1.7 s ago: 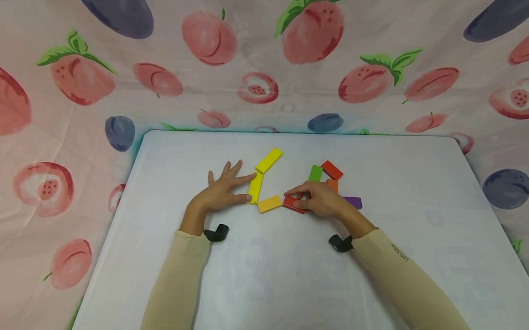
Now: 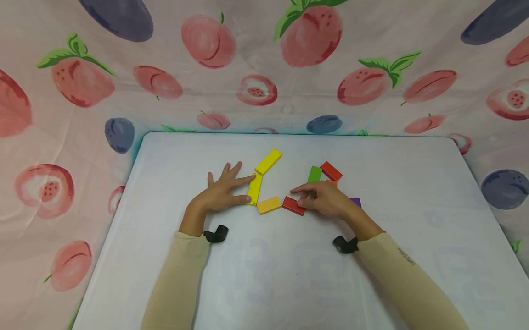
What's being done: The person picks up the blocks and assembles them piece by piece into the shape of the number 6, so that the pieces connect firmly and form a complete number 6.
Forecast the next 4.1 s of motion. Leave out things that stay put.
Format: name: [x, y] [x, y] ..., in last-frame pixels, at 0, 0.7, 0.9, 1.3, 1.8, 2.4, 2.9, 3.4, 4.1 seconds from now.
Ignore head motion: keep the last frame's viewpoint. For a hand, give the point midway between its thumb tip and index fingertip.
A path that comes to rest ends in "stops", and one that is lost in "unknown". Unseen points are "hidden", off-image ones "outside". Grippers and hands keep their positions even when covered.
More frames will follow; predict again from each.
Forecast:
purple rectangular block: [355, 202] [355, 202] [355, 202] [355, 202] [355, 202] [355, 202] [347, 207] [346, 207] [344, 211]
right hand: [296, 199] [308, 194] [312, 194] [322, 193] [334, 192] [344, 197] [345, 205] [345, 209] [344, 212]

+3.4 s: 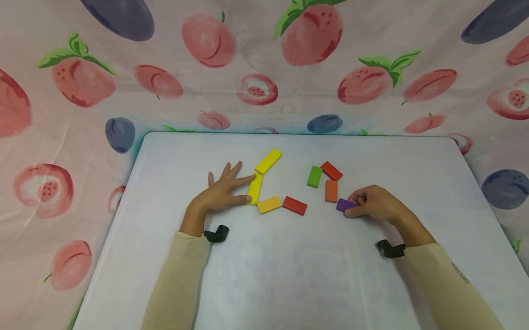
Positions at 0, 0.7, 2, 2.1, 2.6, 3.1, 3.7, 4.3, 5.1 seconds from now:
purple rectangular block: [347, 206] [345, 210] [332, 222] [329, 223] [324, 223] [320, 224] [316, 228] [313, 231] [310, 230]
right hand: [346, 209] [345, 212] [331, 214] [330, 215] [325, 217] [321, 217] [318, 221] [314, 222] [311, 221]

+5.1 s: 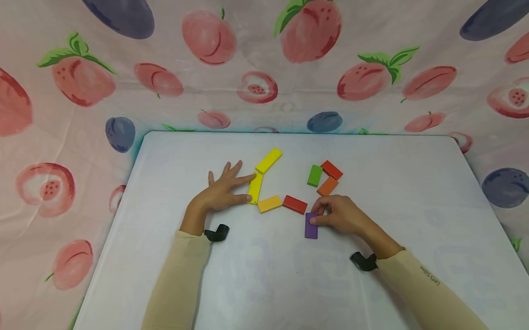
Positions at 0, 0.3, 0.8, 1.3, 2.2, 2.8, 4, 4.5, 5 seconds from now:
right hand: [312, 218] [312, 218] [312, 218] [312, 218] [312, 217] [311, 217] [312, 217] [316, 209] [329, 189]

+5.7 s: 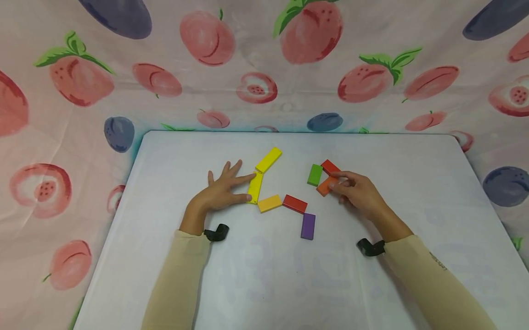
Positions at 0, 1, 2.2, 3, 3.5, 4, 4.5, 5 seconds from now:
orange rectangular block: [327, 186] [326, 188] [326, 196] [318, 206] [309, 212] [304, 217] [298, 221] [293, 227]
right hand: [331, 180] [329, 185] [330, 197] [325, 205] [317, 212] [311, 215] [306, 218] [300, 224]

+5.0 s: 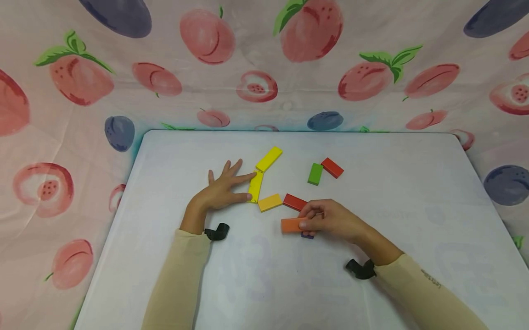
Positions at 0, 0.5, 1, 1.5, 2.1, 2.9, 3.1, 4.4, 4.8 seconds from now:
orange rectangular block: [293, 225] [288, 229] [287, 231] [288, 234] [288, 235] [286, 234] [286, 235] [289, 245] [290, 246]
right hand: [300, 223] [294, 226] [290, 228] [294, 234] [296, 236] [293, 236] [293, 237] [298, 242] [299, 243]

